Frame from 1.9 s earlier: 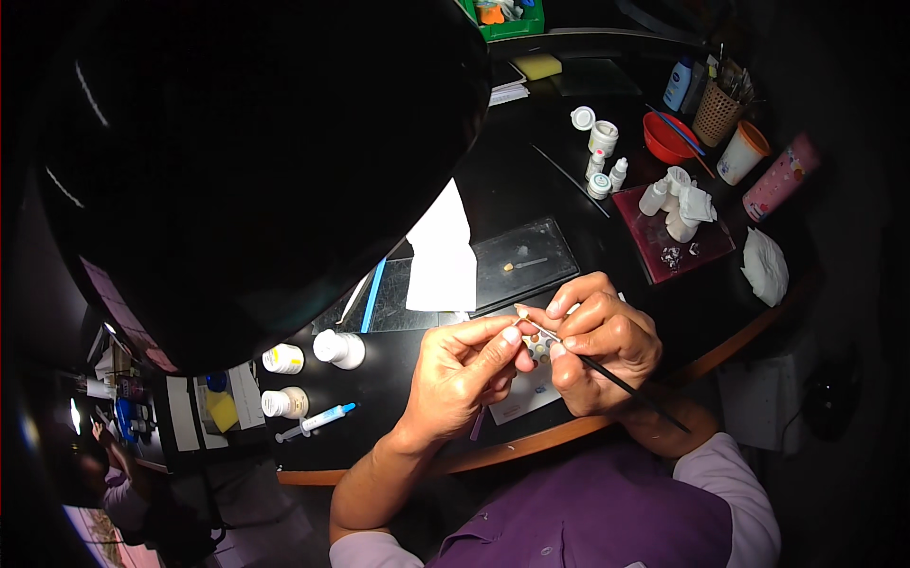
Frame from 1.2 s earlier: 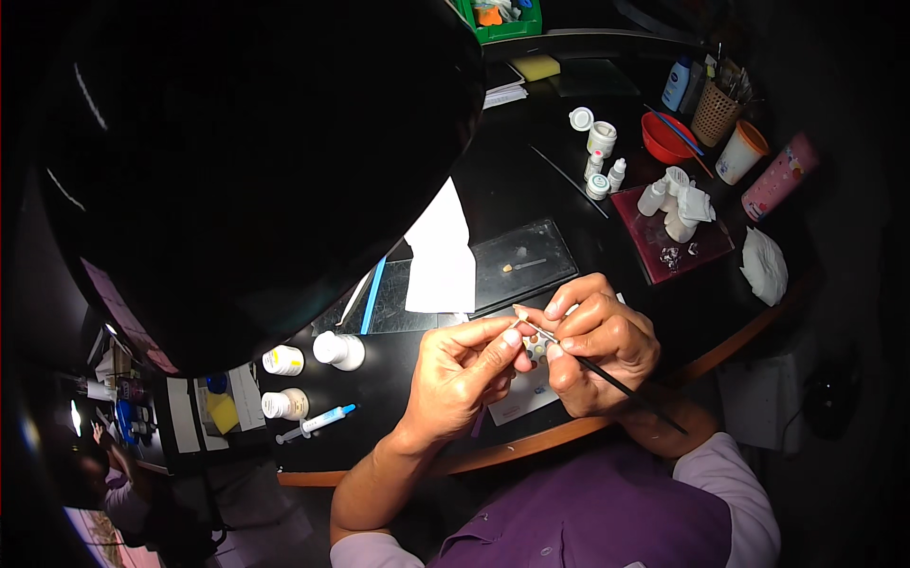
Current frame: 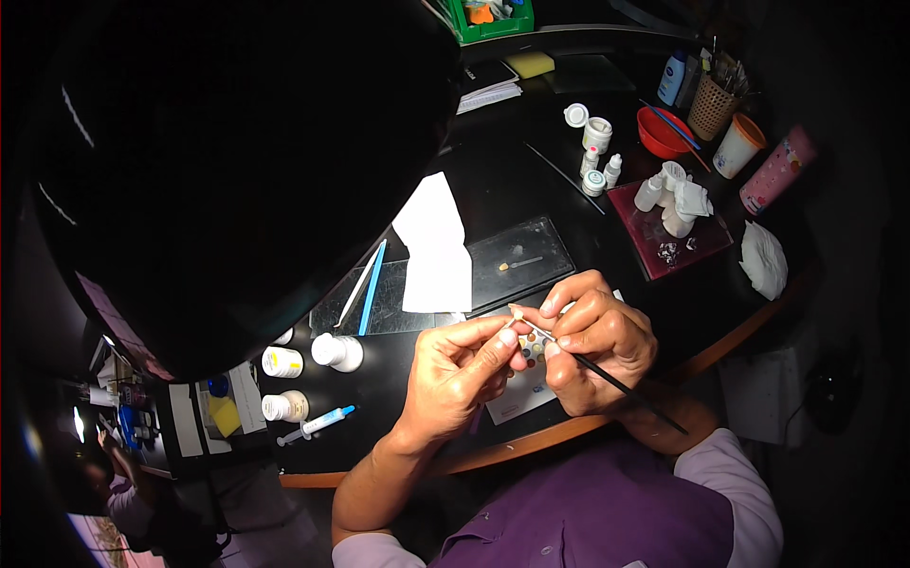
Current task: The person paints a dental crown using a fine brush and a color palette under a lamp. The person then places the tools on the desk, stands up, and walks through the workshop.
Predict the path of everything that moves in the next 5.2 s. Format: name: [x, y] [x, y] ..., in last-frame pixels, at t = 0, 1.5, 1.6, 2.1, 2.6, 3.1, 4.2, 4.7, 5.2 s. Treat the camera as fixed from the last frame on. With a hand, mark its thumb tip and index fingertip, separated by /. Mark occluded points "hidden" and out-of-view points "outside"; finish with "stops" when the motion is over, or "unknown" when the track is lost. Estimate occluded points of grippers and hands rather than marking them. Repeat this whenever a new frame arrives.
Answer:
fine black-handled paintbrush: [604, 375] [607, 369] [606, 369] [626, 375] [627, 359] [619, 342] [634, 306] [602, 257] [559, 237]
dental crown on metal holder: hidden [506, 314] [507, 314] [510, 323] [493, 305] [456, 295] [446, 290] [429, 275] [430, 264]
right hand: [549, 341]/[570, 344] [548, 339]/[566, 339] [545, 337]/[562, 338] [572, 346]/[592, 343] [579, 332]/[590, 330] [571, 324]/[579, 314] [578, 286]/[583, 283] [541, 255]/[544, 243] [554, 281]/[534, 226]

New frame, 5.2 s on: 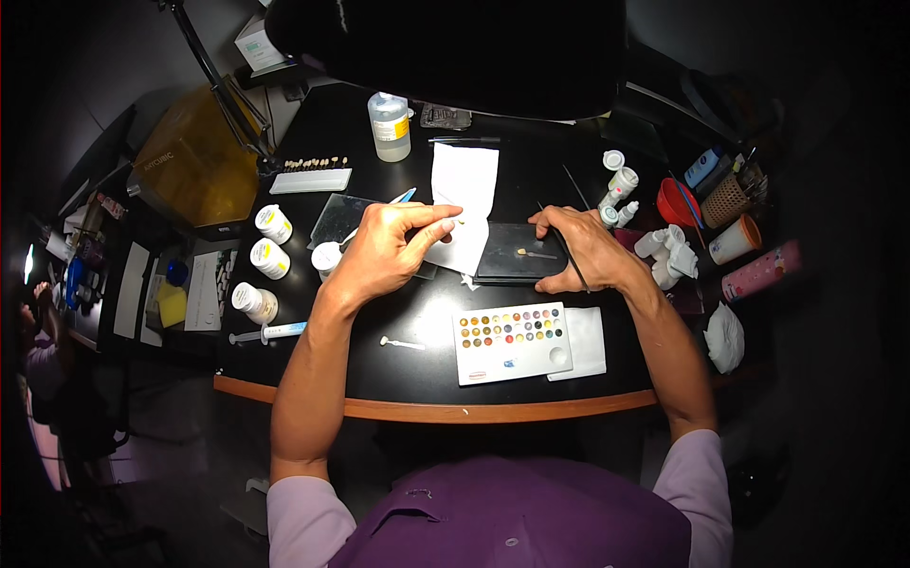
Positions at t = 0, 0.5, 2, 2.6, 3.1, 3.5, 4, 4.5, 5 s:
fine black-handled paintbrush: [564, 248] [577, 321] [550, 334] [565, 330] [568, 335] [573, 336] [549, 337] [545, 337] [541, 343]
dental crown on metal holder: [456, 220] [466, 231] [472, 294] [471, 303] [483, 310] [492, 298] [489, 297] [484, 300] [477, 302]
flat black rectangular case: [522, 253] [522, 317] [508, 341] [513, 339] [516, 334] [528, 338] [518, 338] stops
left hand: [447, 217]/[457, 205] [456, 243]/[463, 224] [477, 299]/[466, 285] [477, 315]/[460, 316] [488, 321]/[474, 316] [500, 309]/[483, 299] [490, 310]/[477, 300] stops
right hand: [546, 284]/[547, 231] [546, 354]/[550, 297] [527, 313]/[540, 302] [523, 350]/[537, 293] [527, 365]/[535, 298] [560, 309]/[561, 306] [548, 321]/[541, 312] [543, 326]/[534, 311] [543, 330]/[528, 299]

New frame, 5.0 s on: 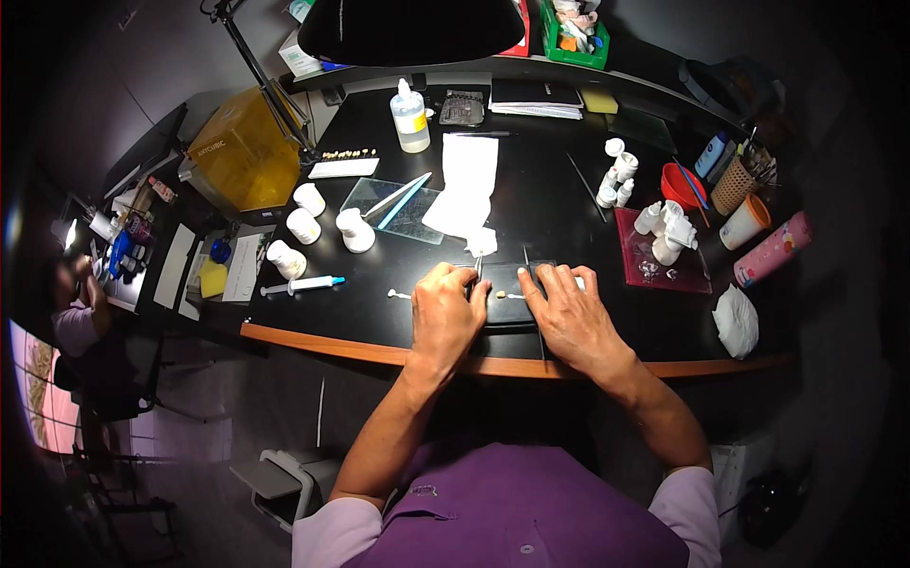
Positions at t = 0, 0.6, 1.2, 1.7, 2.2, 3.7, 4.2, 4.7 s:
left hand: [485, 278]/[476, 268] [485, 277]/[473, 265] [482, 280]/[467, 258] [397, 394]/[391, 382] [272, 304]/[283, 291] outside outside unknown
right hand: [540, 297]/[526, 267] [555, 302]/[531, 270] [551, 116]/[557, 63] unknown

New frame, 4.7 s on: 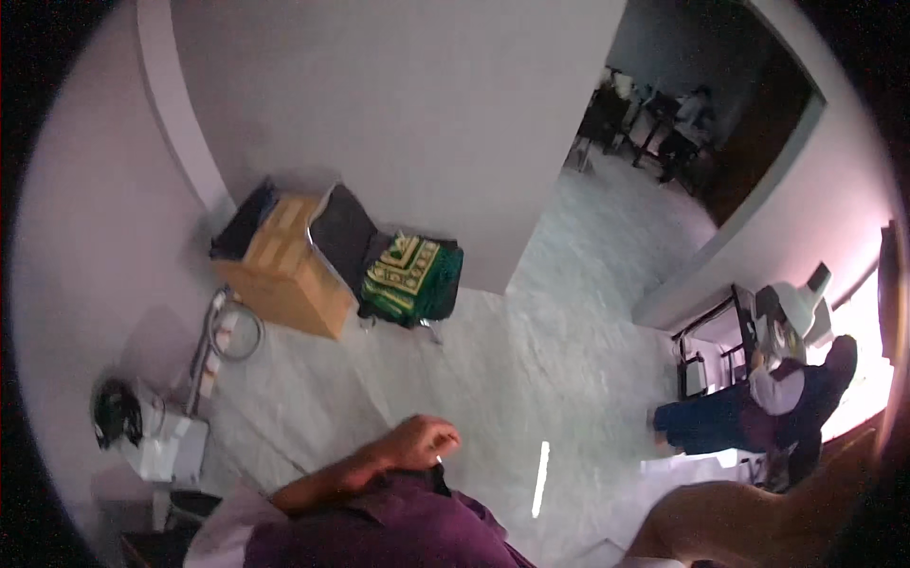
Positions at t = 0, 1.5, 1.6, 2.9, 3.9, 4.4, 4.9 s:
left hand: [454, 441]/[455, 438] [662, 348]/[658, 352] [665, 350]/[661, 353] [644, 289]/[642, 290] [641, 237]/[636, 234] [635, 213]/[629, 216] [612, 206]/[607, 210]
right hand: [725, 532]/[806, 503] [669, 320]/[665, 313] [671, 320]/[669, 312] [641, 282]/[634, 276] [638, 210]/[623, 217] [631, 210]/[622, 215] [616, 201]/[612, 204]

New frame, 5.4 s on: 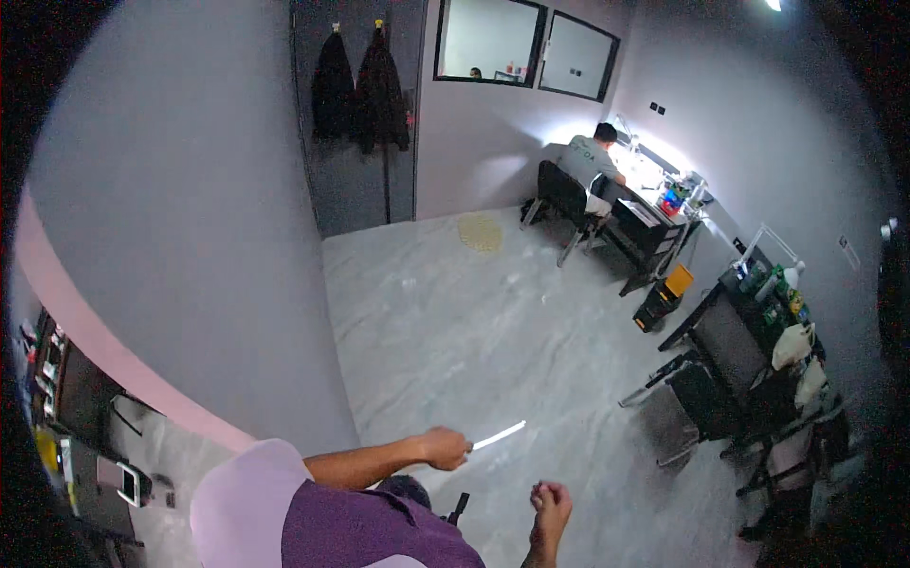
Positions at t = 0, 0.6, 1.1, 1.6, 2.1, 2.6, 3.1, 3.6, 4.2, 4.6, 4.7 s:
left hand: [460, 462]/[461, 453] [562, 397]/[557, 393] [575, 367]/[571, 368] [534, 362]/[532, 365] [566, 336]/[559, 339] [598, 279]/[593, 283] [555, 318]/[548, 324] [580, 292]/[578, 298] [581, 222]/[585, 233] [577, 207]/[582, 210] [575, 196]/[581, 200]
right hand: [541, 484]/[539, 482] [686, 402]/[682, 406] [609, 431]/[607, 433] [660, 357]/[659, 358] [653, 369]/[653, 372] [653, 330]/[651, 334] [652, 319]/[650, 323] [635, 281]/[636, 282] [606, 217]/[601, 214] [632, 214]/[631, 217] [631, 213]/[633, 216]

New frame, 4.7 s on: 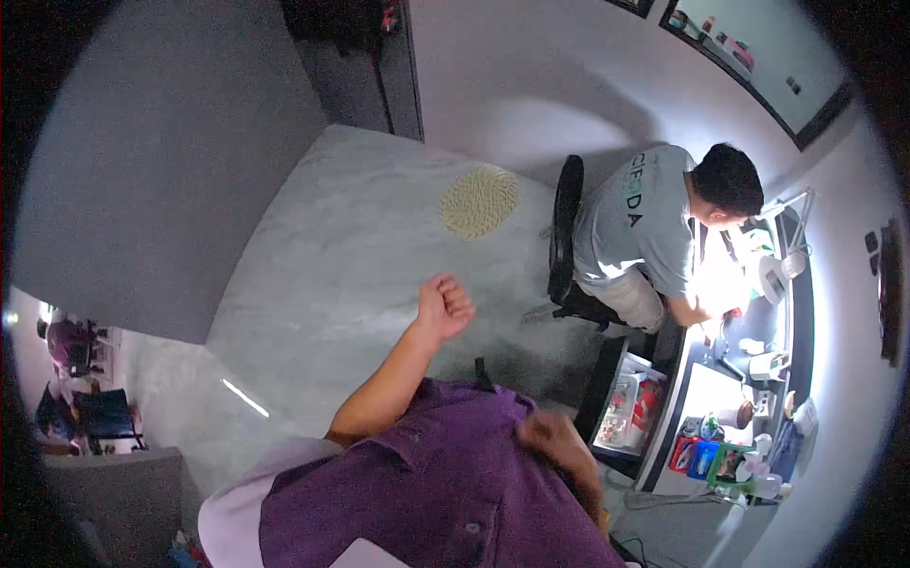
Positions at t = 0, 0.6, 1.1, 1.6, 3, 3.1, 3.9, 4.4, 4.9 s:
left hand: [449, 270]/[439, 290] [490, 252]/[480, 273] [482, 263]/[473, 283] [437, 279]/[429, 302] [329, 374]/[324, 377] [347, 362]/[344, 366] [262, 375]/[264, 375] [268, 408]/[274, 409] [213, 358]/[218, 357]
right hand: [527, 412]/[533, 418] [548, 415]/[550, 419] [568, 422]/[575, 423] [543, 425]/[544, 416] [470, 261]/[474, 260] [479, 148]/[489, 143] [120, 143]/[120, 128] [78, 195]/[76, 189] [98, 181]/[98, 178]

